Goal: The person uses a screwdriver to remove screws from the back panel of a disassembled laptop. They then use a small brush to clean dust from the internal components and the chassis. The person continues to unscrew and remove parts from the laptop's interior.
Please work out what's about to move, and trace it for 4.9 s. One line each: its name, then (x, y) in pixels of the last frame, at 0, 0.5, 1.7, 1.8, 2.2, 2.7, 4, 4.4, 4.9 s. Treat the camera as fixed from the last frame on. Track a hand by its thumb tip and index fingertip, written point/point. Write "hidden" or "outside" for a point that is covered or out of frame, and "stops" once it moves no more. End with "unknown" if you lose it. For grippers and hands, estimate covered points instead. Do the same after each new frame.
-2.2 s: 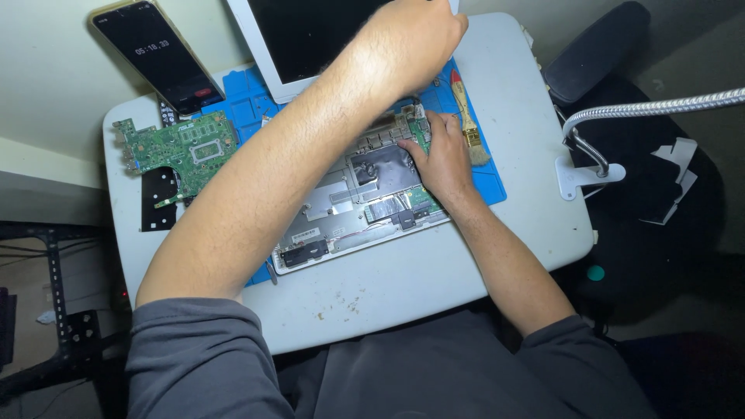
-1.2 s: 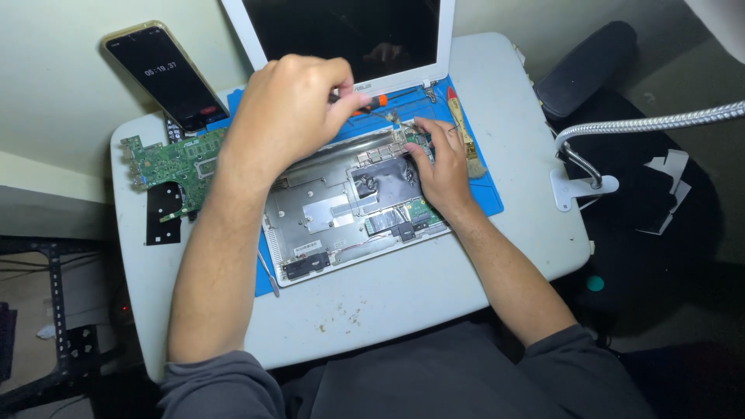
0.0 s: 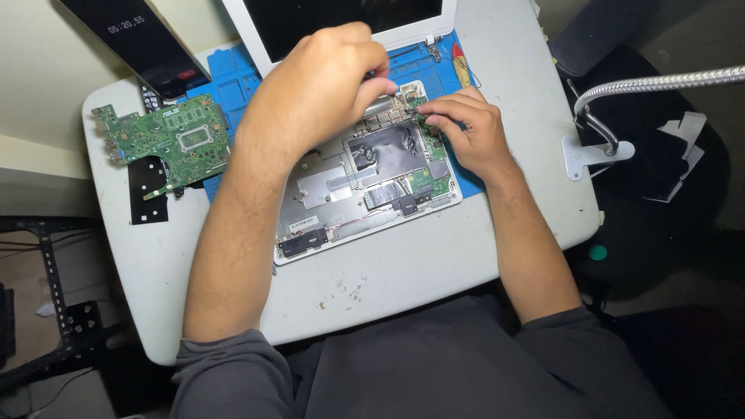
thin black screwdriver with blue cap: (389, 98) (430, 63) hidden hidden hidden hidden hidden hidden hidden
left hand: (393, 87)/(370, 84) (431, 55)/(414, 46) (435, 61)/(420, 46) (434, 57)/(421, 45) (428, 45)/(439, 54) (438, 40)/(434, 59) (451, 45)/(458, 57) (437, 44)/(462, 36) (444, 30)/(464, 26)
right hand: (428, 116)/(420, 112) (429, 103)/(429, 98) (431, 100)/(430, 97) (431, 101)/(430, 98) (413, 130)/(442, 118) (410, 123)/(437, 124) (409, 124)/(439, 132) (408, 120)/(438, 125) (427, 100)/(447, 90)

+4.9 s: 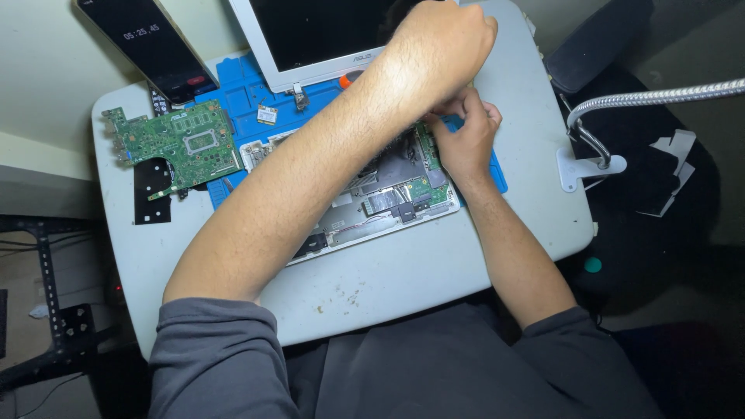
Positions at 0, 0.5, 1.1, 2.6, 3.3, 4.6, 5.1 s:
thin black screwdriver with blue cap: hidden hidden hidden (369, 89) (322, 144) (434, 95) (435, 98)
left hand: (443, 48)/(462, 45) (445, 46)/(464, 39) (455, 43)/(474, 41) (378, 67)/(361, 54) (304, 128)/(299, 130) (452, 77)/(444, 79) (452, 79)/(444, 84)
right hand: (426, 113)/(445, 104) (414, 120)/(449, 96) (424, 117)/(450, 91) (451, 103)/(447, 88) (417, 124)/(416, 124) (425, 142)/(430, 138) (425, 144)/(430, 141)

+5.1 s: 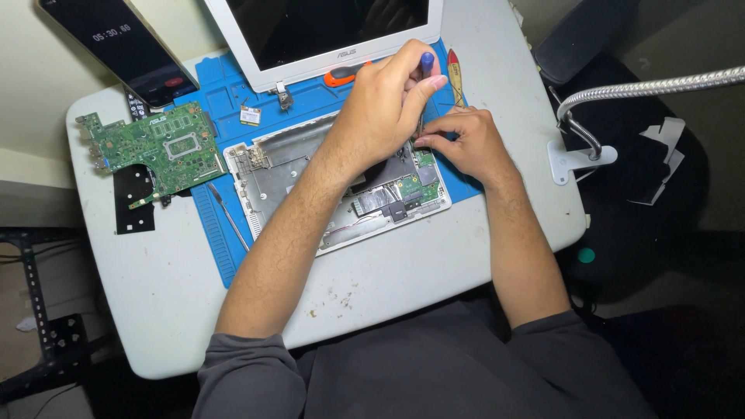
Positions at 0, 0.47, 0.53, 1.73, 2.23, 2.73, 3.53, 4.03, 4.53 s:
left hand: (439, 76)/(431, 81) (415, 94)/(421, 119) (431, 92)/(434, 117) (453, 100)/(449, 122) (455, 103)/(443, 123) (440, 99)/(444, 122) (440, 95)/(451, 107) (438, 101)/(453, 107) (441, 110)/(457, 106)
right hand: (415, 142)/(419, 139) (405, 175)/(421, 118) (399, 182)/(415, 106) (410, 169)/(426, 162) (402, 172)/(412, 131) (399, 182)/(424, 135) (426, 141)/(448, 141) (437, 140)/(468, 142) (430, 136)/(454, 139)

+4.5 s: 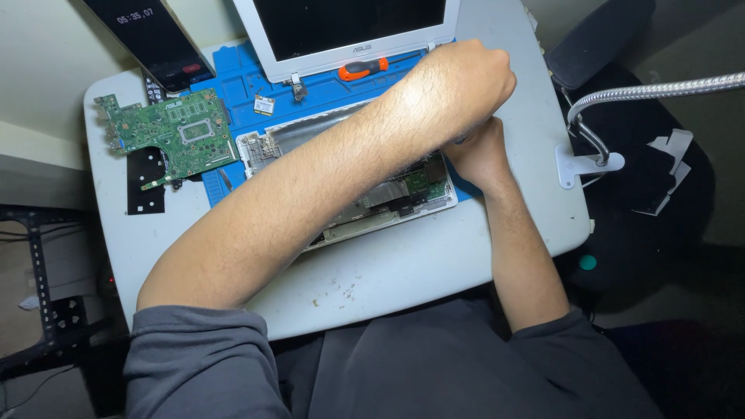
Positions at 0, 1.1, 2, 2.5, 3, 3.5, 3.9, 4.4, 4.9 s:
thin black screwdriver with blue cap: hidden hidden hidden (352, 129) (337, 154) (355, 162) (360, 163) (369, 150) (438, 130)
left hand: (453, 108)/(469, 104) (449, 107)/(471, 102) (437, 96)/(450, 111) (345, 124)/(328, 130) (329, 143)/(329, 154) (345, 159)/(341, 165) (352, 162)/(350, 166) (365, 146)/(353, 132) (452, 116)/(441, 100)
right hand: (441, 134)/(464, 138) (446, 135)/(470, 141) (436, 150)/(451, 128) (426, 151)/(430, 111) (415, 138)/(413, 135) (395, 153)/(393, 143) (389, 162)/(385, 145) (401, 157)/(402, 146) (437, 165)/(444, 160)

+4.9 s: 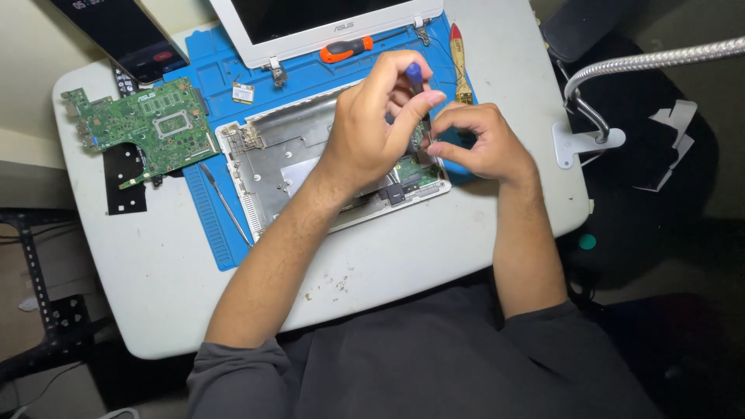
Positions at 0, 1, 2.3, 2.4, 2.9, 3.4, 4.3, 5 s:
left hand: (437, 95)/(425, 79) (463, 143)/(496, 129) (480, 144)/(496, 108) (443, 142)/(485, 105) (456, 149)/(500, 107) (424, 169)/(499, 125) (419, 153)/(493, 118) (449, 155)/(490, 116)
right hand: (427, 148)/(434, 143) (449, 140)/(429, 129) (436, 176)/(419, 153) (426, 182)/(425, 165) (407, 194)/(420, 158) (432, 180)/(421, 156) (419, 193)/(419, 189) (427, 177)/(409, 160)

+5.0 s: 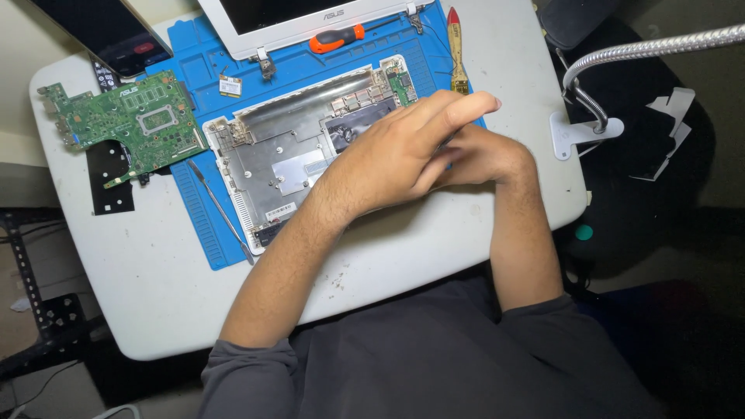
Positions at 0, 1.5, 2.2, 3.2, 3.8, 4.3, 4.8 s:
thin black screwdriver with blue cap: hidden (348, 109) (304, 128) (104, 212) (176, 236) (184, 234) (184, 234)
left hand: (447, 149)/(489, 108) (372, 113)/(328, 64) (297, 118)/(231, 91) (150, 238)/(131, 243) (188, 276)/(180, 260) (281, 136)/(259, 115) (317, 61)/(335, 33)
right hand: (424, 171)/(405, 153) (419, 195)/(401, 148) (400, 129)/(399, 132) (393, 125)/(398, 128) (405, 117)/(408, 119) (417, 110)/(421, 96) (402, 126)/(424, 99)

